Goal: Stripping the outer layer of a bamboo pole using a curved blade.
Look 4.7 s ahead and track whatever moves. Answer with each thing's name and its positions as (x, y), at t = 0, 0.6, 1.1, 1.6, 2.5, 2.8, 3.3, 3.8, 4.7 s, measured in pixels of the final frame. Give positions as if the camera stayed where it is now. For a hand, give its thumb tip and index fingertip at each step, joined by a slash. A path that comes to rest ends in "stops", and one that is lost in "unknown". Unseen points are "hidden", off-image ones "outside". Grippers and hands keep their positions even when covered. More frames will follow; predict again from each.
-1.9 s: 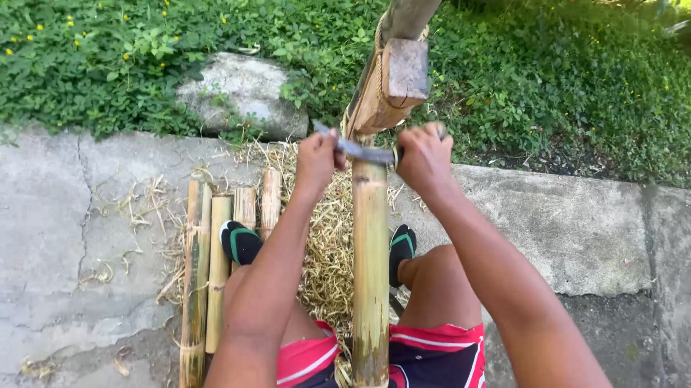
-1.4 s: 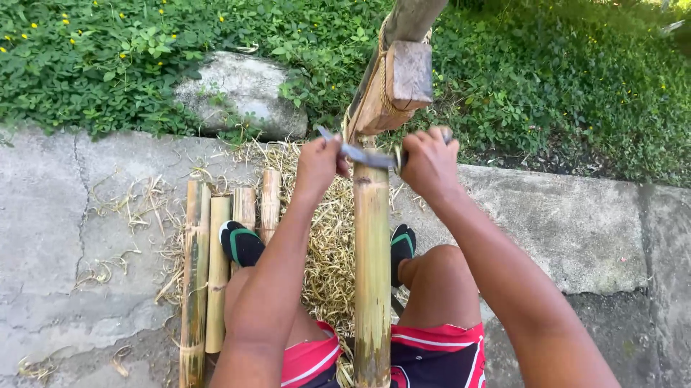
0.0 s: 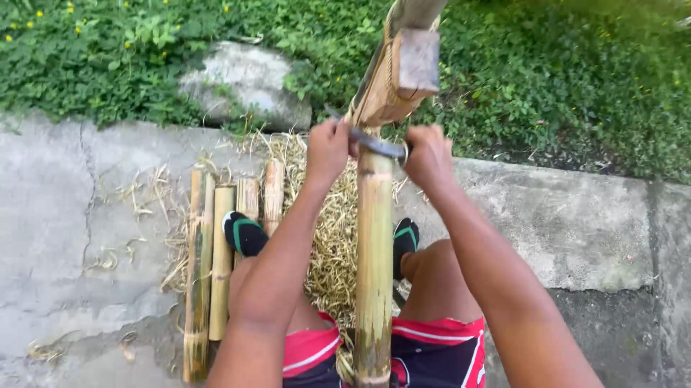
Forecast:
curved blade: (378, 145) (421, 158) (397, 164) (381, 136) (379, 137) (383, 158) (383, 149) (425, 161) (374, 131)
left hand: (344, 122)/(351, 142) (396, 196)/(366, 162) (396, 180)/(355, 152) (347, 115)/(357, 128) (347, 123)/(356, 138) (353, 142)/(360, 153) (353, 134)/(361, 146) (401, 189)/(377, 168) (342, 110)/(347, 129)
right hand: (403, 146)/(407, 149) (437, 174)/(446, 171) (427, 165)/(430, 168) (412, 135)/(414, 135) (413, 134)/(414, 134) (421, 151)/(423, 149) (419, 143)/(423, 144) (447, 168)/(454, 169) (406, 127)/(406, 125)

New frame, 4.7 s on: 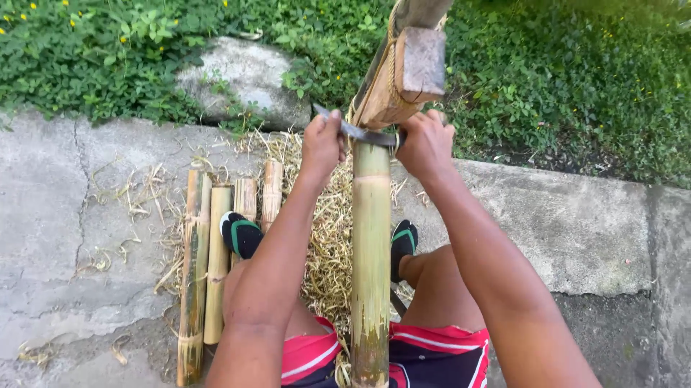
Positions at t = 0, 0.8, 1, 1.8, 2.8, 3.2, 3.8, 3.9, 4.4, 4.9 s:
curved blade: (369, 137) (373, 166) (374, 157) (379, 165) (378, 144) (377, 156) (402, 167) (417, 172) (415, 175) (384, 152)
partly stripped bamboo pole: (370, 262) (370, 262) (370, 262) (370, 262) (370, 262) (370, 262) (378, 284) (380, 276) (386, 272) (382, 276)
left hand: (337, 115)/(342, 134) (338, 143)/(346, 161) (338, 136)/(346, 153) (344, 136)/(348, 157) (343, 122)/(349, 144) (345, 128)/(351, 148) (382, 188)/(347, 172) (404, 216)/(362, 188) (399, 200)/(392, 184) (359, 139)/(368, 151)
right hand: (402, 134)/(401, 131) (404, 155)/(414, 161) (411, 153)/(411, 147) (406, 165)/(410, 165) (400, 149)/(405, 148) (399, 158)/(403, 157) (427, 174)/(435, 175) (438, 188)/(445, 188) (442, 182)/(449, 182) (416, 155)/(420, 156)

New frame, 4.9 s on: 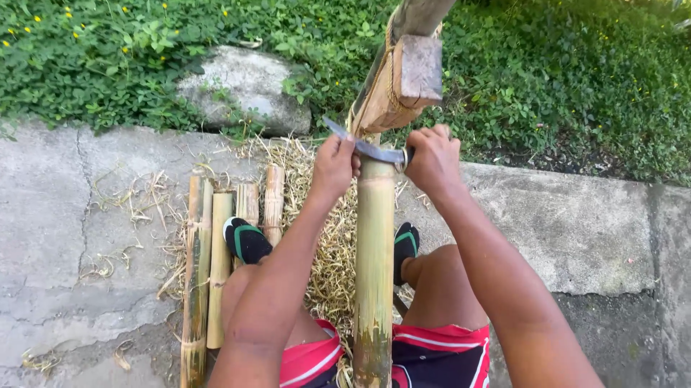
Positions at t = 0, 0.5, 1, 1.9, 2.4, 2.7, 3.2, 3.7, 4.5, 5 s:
curved blade: (376, 152) (370, 155) (375, 173) (382, 169) (383, 160) (382, 167) (381, 159) (382, 172) (384, 169) (401, 186)
left hand: (350, 139)/(359, 151) (342, 137)/(349, 154) (344, 152)/(353, 165) (355, 151)/(361, 168) (357, 142)/(363, 157) (355, 152)/(361, 170) (355, 139)/(360, 159) (353, 148)/(360, 165) (357, 147)/(362, 167) (400, 206)/(360, 174)
right hand: (407, 154)/(411, 155) (406, 155)/(405, 154) (406, 163)/(409, 164) (411, 173)/(413, 168) (407, 163)/(411, 161) (408, 174)/(411, 170) (410, 162)/(410, 158) (411, 165)/(414, 165) (407, 177)/(410, 171) (429, 189)/(432, 187)

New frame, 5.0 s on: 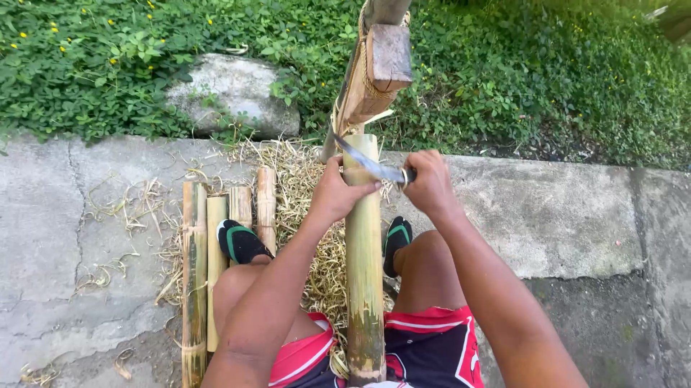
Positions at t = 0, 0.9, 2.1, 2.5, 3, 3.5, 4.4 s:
curved blade: (380, 170) (362, 154) (354, 144) (355, 136) (350, 150) (362, 158) (361, 162)
left hand: (379, 188)/(340, 161) (325, 132)/(335, 148) (319, 121)/(327, 139) (316, 116)/(323, 136) (314, 129)/(321, 146) (326, 134)/(332, 150) (331, 141)/(335, 159)
right hand: (407, 171)/(409, 169) (394, 154)/(394, 152) (389, 144)/(389, 141) (384, 136)/(386, 134) (389, 144)/(388, 140) (396, 151)/(396, 148) (387, 160)/(389, 158)

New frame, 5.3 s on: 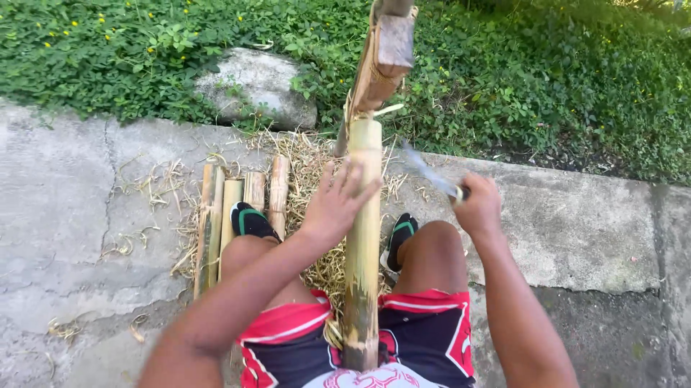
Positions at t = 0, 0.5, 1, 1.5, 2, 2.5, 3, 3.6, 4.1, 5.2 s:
curved blade: (434, 178) (511, 270) (515, 284) (403, 242) (432, 191) (459, 180) (417, 191) (435, 180) (448, 171) (357, 121)
partly stripped bamboo pole: (362, 244) (340, 260) (336, 232) (336, 256) (373, 206) (392, 193) (375, 237) (358, 239) (351, 239) (351, 239)
clump of bamboo shavings: hidden hidden (331, 287) (265, 271) (381, 109) (219, 35) (168, 137) stops
left hand: (346, 208)/(377, 169) (339, 242)/(354, 222) (350, 246)/(332, 238) (346, 242)/(354, 244) (357, 280)/(327, 130) (146, 82)/(164, 58) (396, 271)/(364, 228) (376, 266)/(352, 239) (328, 222)/(303, 208) (329, 117)/(328, 114)
right hand: (454, 190)/(462, 191) (492, 291)/(492, 294) (482, 303)/(489, 303) (370, 272)/(387, 226) (362, 260)/(373, 214) (390, 226)/(415, 210) (392, 197)/(384, 201) (366, 205)/(363, 215) (439, 209)/(436, 204) (374, 129)/(387, 144)

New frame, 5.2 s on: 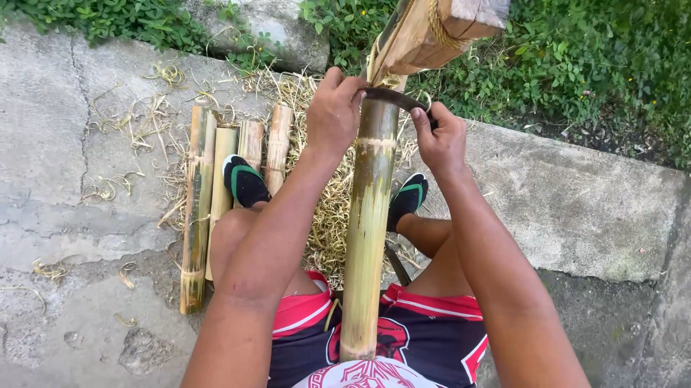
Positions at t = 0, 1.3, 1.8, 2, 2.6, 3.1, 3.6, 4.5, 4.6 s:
curved blade: (395, 98) (394, 188) (390, 98) (388, 118) (373, 225) (386, 171) (389, 151) (378, 135) (378, 140)
left hand: (363, 90)/(362, 85) (365, 182)/(351, 188) (366, 90)/(349, 96) (365, 111)/(344, 118) (346, 222)/(337, 220) (352, 170)/(342, 173) (350, 153)/(341, 154) (351, 129)/(347, 135) (353, 134)/(346, 139)
right hand: (413, 109)/(425, 129) (412, 196)/(411, 207) (410, 109)/(422, 129) (408, 131)/(413, 151) (400, 234)/(400, 244) (427, 157)/(428, 168) (433, 161)/(435, 154) (397, 150)/(418, 164) (397, 157)/(416, 169)

